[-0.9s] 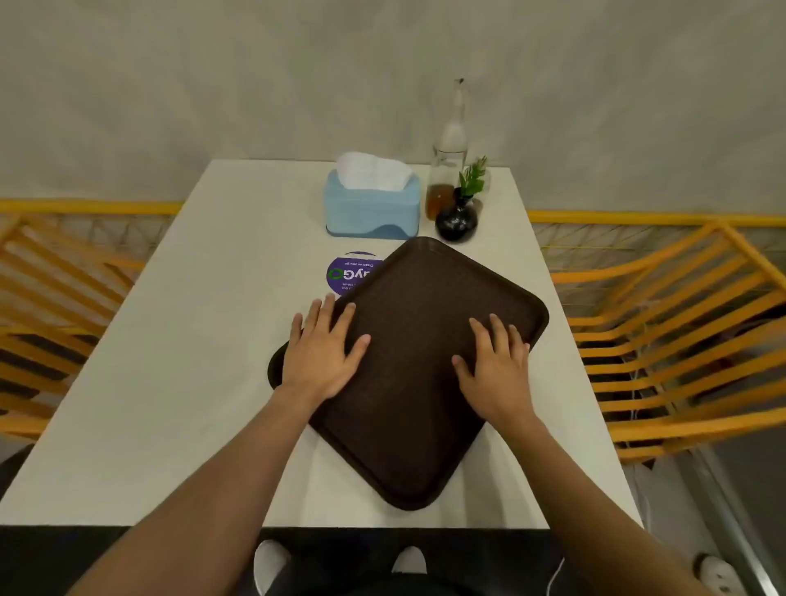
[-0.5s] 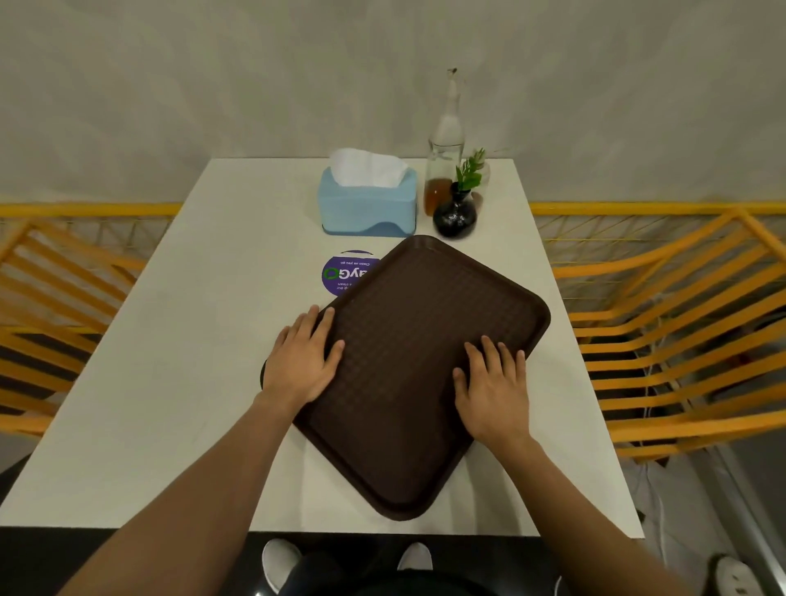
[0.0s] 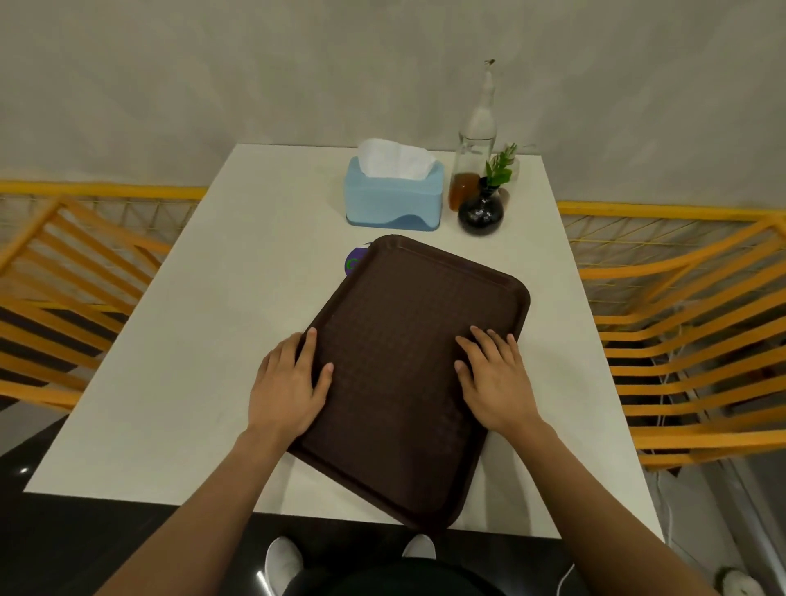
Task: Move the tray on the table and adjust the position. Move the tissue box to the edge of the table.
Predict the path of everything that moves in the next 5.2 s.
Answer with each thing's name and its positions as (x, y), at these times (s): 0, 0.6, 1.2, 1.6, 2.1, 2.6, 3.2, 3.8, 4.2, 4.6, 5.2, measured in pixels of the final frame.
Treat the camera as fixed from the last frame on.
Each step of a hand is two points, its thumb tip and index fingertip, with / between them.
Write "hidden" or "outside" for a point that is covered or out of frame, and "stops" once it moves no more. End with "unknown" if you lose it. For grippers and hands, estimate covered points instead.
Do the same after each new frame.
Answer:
dark brown tray: (402, 369) (334, 373) (305, 363) (274, 343) (250, 317) (236, 322) (238, 327) (241, 327) (237, 329) (235, 290) (235, 290)
left hand: (326, 364)/(309, 332) (228, 413)/(222, 378) (200, 379)/(202, 344) (169, 367)/(169, 335) (146, 329)/(145, 303) (135, 341)/(133, 310) (137, 344)/(135, 312) (140, 344)/(137, 312) (139, 341)/(135, 309) (199, 284)/(202, 252) (367, 201)/(331, 164)
right hand: (461, 359)/(462, 337) (433, 336)/(441, 317) (394, 365)/(403, 345) (354, 338)/(367, 320) (323, 307)/(338, 287) (291, 321)/(327, 292) (296, 324)/(328, 297) (301, 326)/(334, 300) (302, 321)/(333, 300) (360, 294)/(372, 287) (418, 194)/(444, 171)

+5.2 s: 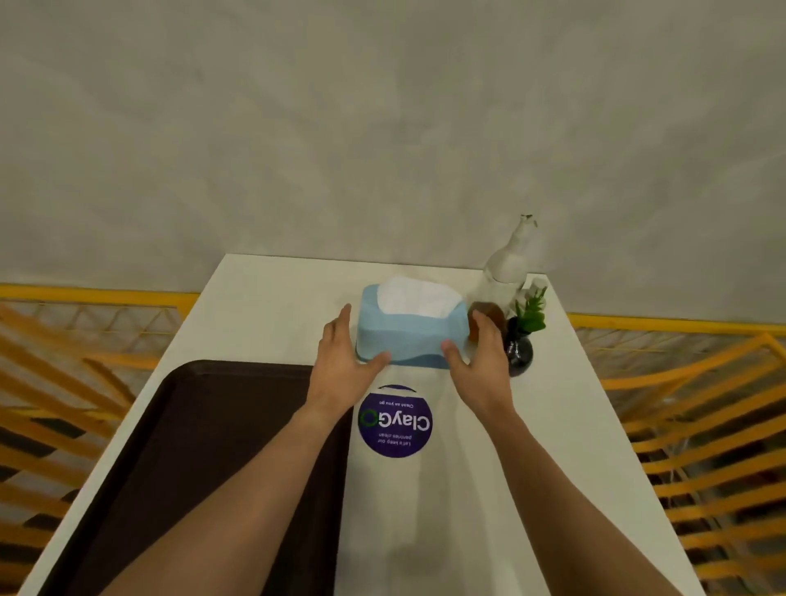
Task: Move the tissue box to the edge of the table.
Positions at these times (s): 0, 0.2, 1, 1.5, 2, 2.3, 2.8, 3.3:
light blue tissue box: (413, 324) (412, 323) (410, 323) (337, 299) (246, 290) (237, 280) (251, 291) (264, 269)
left hand: (392, 353)/(347, 306) (402, 349)/(348, 301) (391, 352)/(365, 317) (299, 332)/(278, 291) (188, 321)/(171, 277) (182, 307)/(167, 264) (208, 309)/(194, 277) (219, 291)/(205, 254)
right hand: (447, 341)/(473, 314) (427, 340)/(464, 298) (427, 356)/(455, 327) (344, 335)/(379, 304) (240, 326)/(282, 297) (219, 311)/(275, 271) (239, 308)/(283, 278) (257, 286)/(295, 258)

